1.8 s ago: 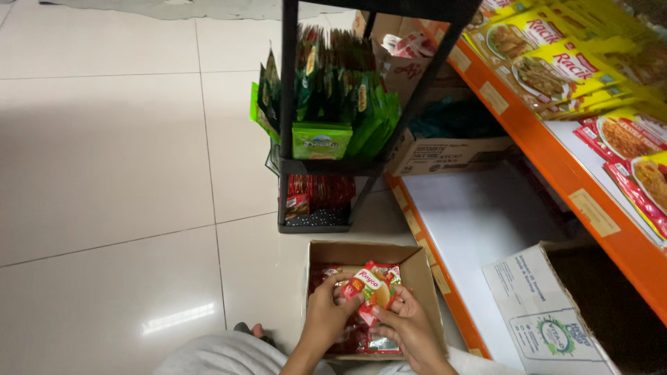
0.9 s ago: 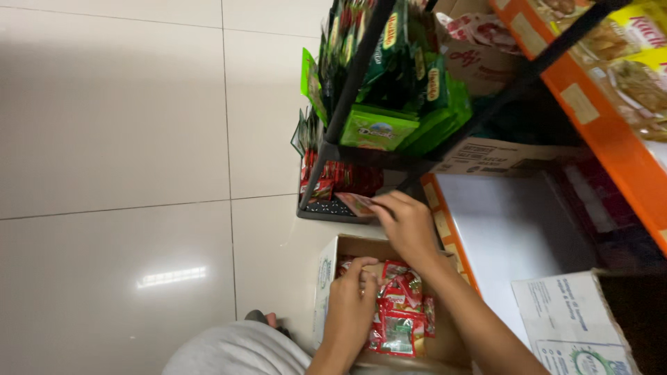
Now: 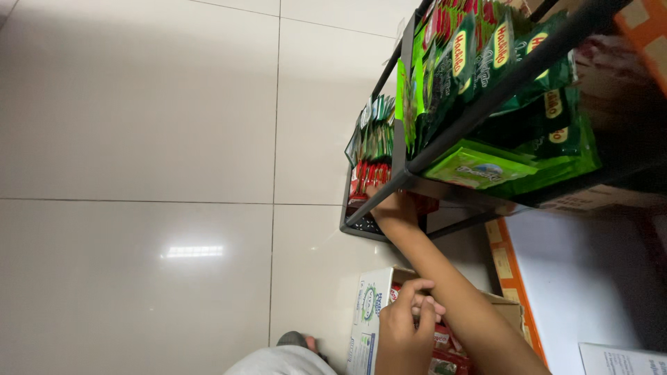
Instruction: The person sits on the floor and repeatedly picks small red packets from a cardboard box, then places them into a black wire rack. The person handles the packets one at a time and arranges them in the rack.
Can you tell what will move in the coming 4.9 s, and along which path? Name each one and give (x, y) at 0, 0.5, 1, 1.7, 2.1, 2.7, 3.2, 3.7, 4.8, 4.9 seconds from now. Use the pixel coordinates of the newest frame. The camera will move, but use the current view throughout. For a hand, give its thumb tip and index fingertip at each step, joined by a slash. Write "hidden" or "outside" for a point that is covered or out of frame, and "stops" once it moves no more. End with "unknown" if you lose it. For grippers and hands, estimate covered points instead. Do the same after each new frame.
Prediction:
red Royco seasoning packet: hidden hidden hidden (393, 306) (385, 303) (401, 310) (428, 321) (479, 345) (454, 346) (455, 342)
left hand: (427, 302)/(435, 286) (426, 299)/(434, 286) (420, 302)/(431, 290) (374, 318)/(385, 280) (383, 321)/(366, 287) (411, 345)/(395, 321) (423, 359)/(411, 353) (471, 343)/(463, 356) (455, 332)/(453, 343) (459, 332)/(459, 327)
right hand: (368, 206)/(372, 206) (371, 200)/(375, 200) (408, 228)/(412, 229) (481, 359)/(469, 342) (466, 359)/(450, 346) (461, 374)/(446, 350) (460, 348)/(446, 330) outside/(514, 361) outside/(480, 310) outside/(482, 308)

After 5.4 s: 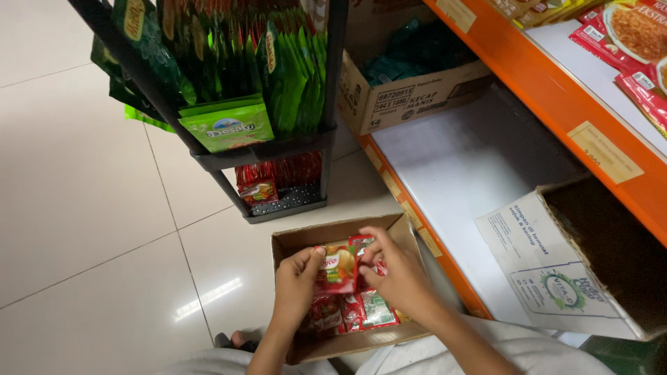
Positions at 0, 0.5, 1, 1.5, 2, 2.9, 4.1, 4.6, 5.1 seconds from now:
red Royco seasoning packet: (336, 269) (338, 270) (339, 263) (345, 257) (347, 246) (346, 243) (346, 267) (348, 284) (363, 259)
left hand: (322, 249)/(329, 267) (323, 251)/(335, 259) (318, 247)/(331, 264) (332, 256)/(339, 258) (353, 267)/(354, 266) (347, 260)/(347, 260) (345, 260)/(340, 276) (341, 267)/(341, 270) (343, 265)/(342, 263)
right hand: (363, 273)/(360, 234) (356, 278)/(369, 220) (359, 271)/(375, 213) (358, 271)/(364, 241) (362, 250)/(372, 223) (374, 248)/(383, 217) (354, 278)/(349, 259) (354, 270)/(353, 264) (367, 249)/(367, 242)

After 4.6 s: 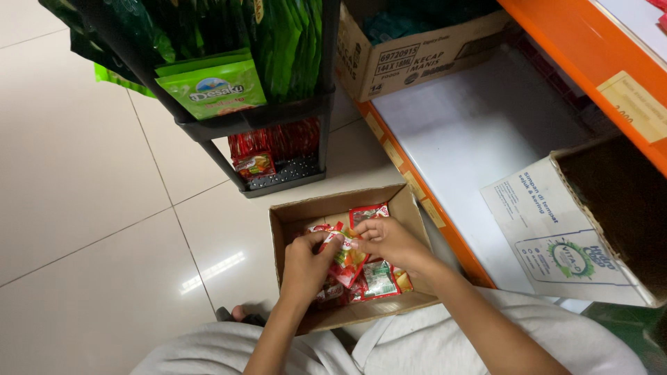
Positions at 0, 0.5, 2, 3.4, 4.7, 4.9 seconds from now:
red Royco seasoning packet: (347, 257) (364, 232) (243, 161) (256, 164) stops
red Royco seasoning packet: hidden hidden hidden (352, 239) (351, 223) (348, 228)
left hand: (340, 240)/(340, 243) (342, 239)/(341, 237) (339, 246)/(341, 234) (351, 250)/(350, 229) (342, 219)/(345, 217) (340, 223)/(342, 221)
right hand: (353, 244)/(352, 237) (366, 222)/(366, 214) (255, 161)/(260, 163) (365, 248)/(365, 249) (378, 221)/(384, 185) (360, 251)/(370, 183)

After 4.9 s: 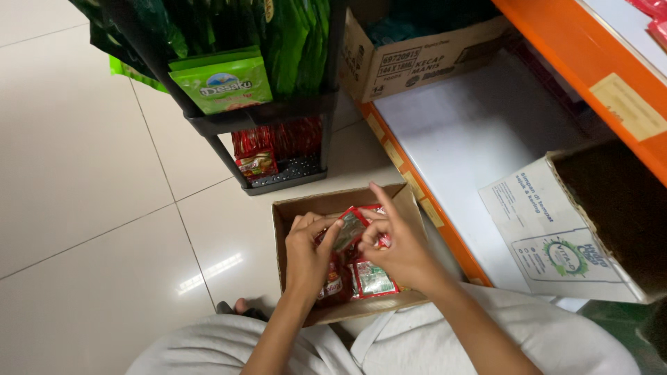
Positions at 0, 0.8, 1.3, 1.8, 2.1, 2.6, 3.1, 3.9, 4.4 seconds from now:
red Royco seasoning packet: (348, 229) (343, 247) (355, 231) (345, 225) (348, 226) (352, 241) (348, 237) (343, 234) (344, 227)
right hand: (359, 252)/(371, 185) (357, 258)/(357, 215) (374, 227)/(387, 200) (364, 246)/(386, 178) (360, 232)/(382, 183) (364, 235)/(358, 225) (359, 242)/(375, 182) (359, 240)/(371, 185) (365, 227)/(377, 185)

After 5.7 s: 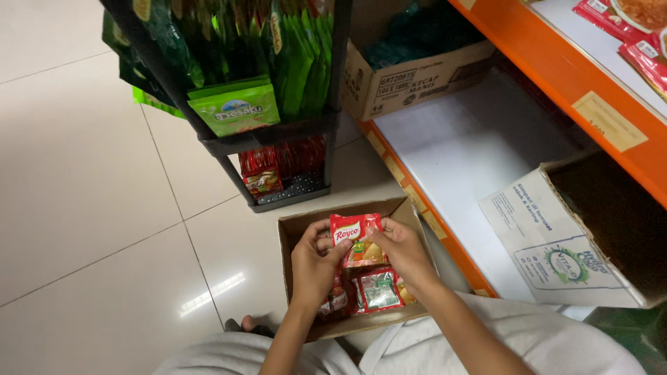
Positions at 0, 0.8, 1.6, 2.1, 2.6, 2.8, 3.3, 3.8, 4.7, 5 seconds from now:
red Royco seasoning packet: (357, 240) (277, 195) (255, 183) (263, 186) stops
red Royco seasoning packet: hidden (324, 250) (324, 250) (324, 250) (320, 252) (329, 252) (380, 277) (365, 254) (366, 252) (346, 250)
left hand: (354, 242)/(339, 222) (336, 285)/(337, 266) (356, 265)/(357, 269) (347, 280)/(342, 279) (341, 295)/(329, 269) (323, 251)/(310, 234) (372, 282)/(375, 286) (351, 254)/(350, 257) (363, 253)/(367, 242) (338, 235)/(340, 237)
right hand: (370, 230)/(367, 230) (288, 177)/(292, 176) (272, 180)/(272, 179) (289, 188)/(279, 181) (337, 255)/(335, 252) (346, 253)/(340, 254) (396, 262)/(385, 267) (389, 246)/(383, 253) (381, 241)/(379, 247) (369, 261)/(370, 269)

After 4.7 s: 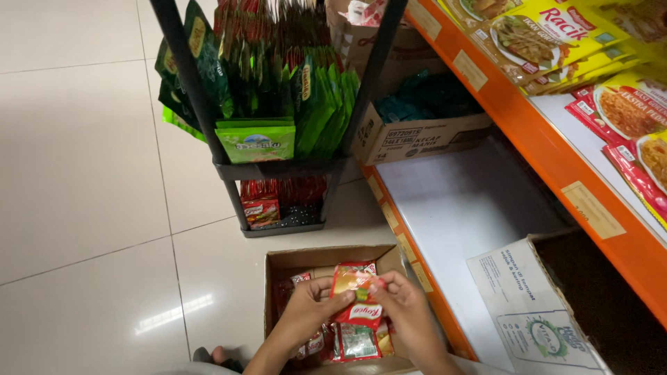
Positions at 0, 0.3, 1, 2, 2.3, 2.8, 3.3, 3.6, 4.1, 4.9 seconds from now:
red Royco seasoning packet: (356, 296) (337, 290) (343, 294) (344, 286) (347, 279) (342, 262) (346, 280) (349, 285) (349, 284) (276, 213)
left hand: (354, 296)/(359, 285) (331, 274)/(333, 276) (350, 304)/(345, 282) (355, 304)/(347, 284) (353, 298)/(344, 274) (331, 281)/(332, 280) (338, 290)/(339, 295) (329, 280)/(326, 289) (335, 281)/(336, 296) (337, 328)/(332, 306)
right hand: (372, 287)/(370, 292) (358, 305)/(358, 313) (358, 301)/(360, 309) (361, 303)/(353, 304) (360, 300)/(352, 296) (359, 314)/(357, 307) (354, 315)/(380, 249) (357, 303)/(370, 268) (354, 300)/(351, 288) (289, 214)/(291, 210)

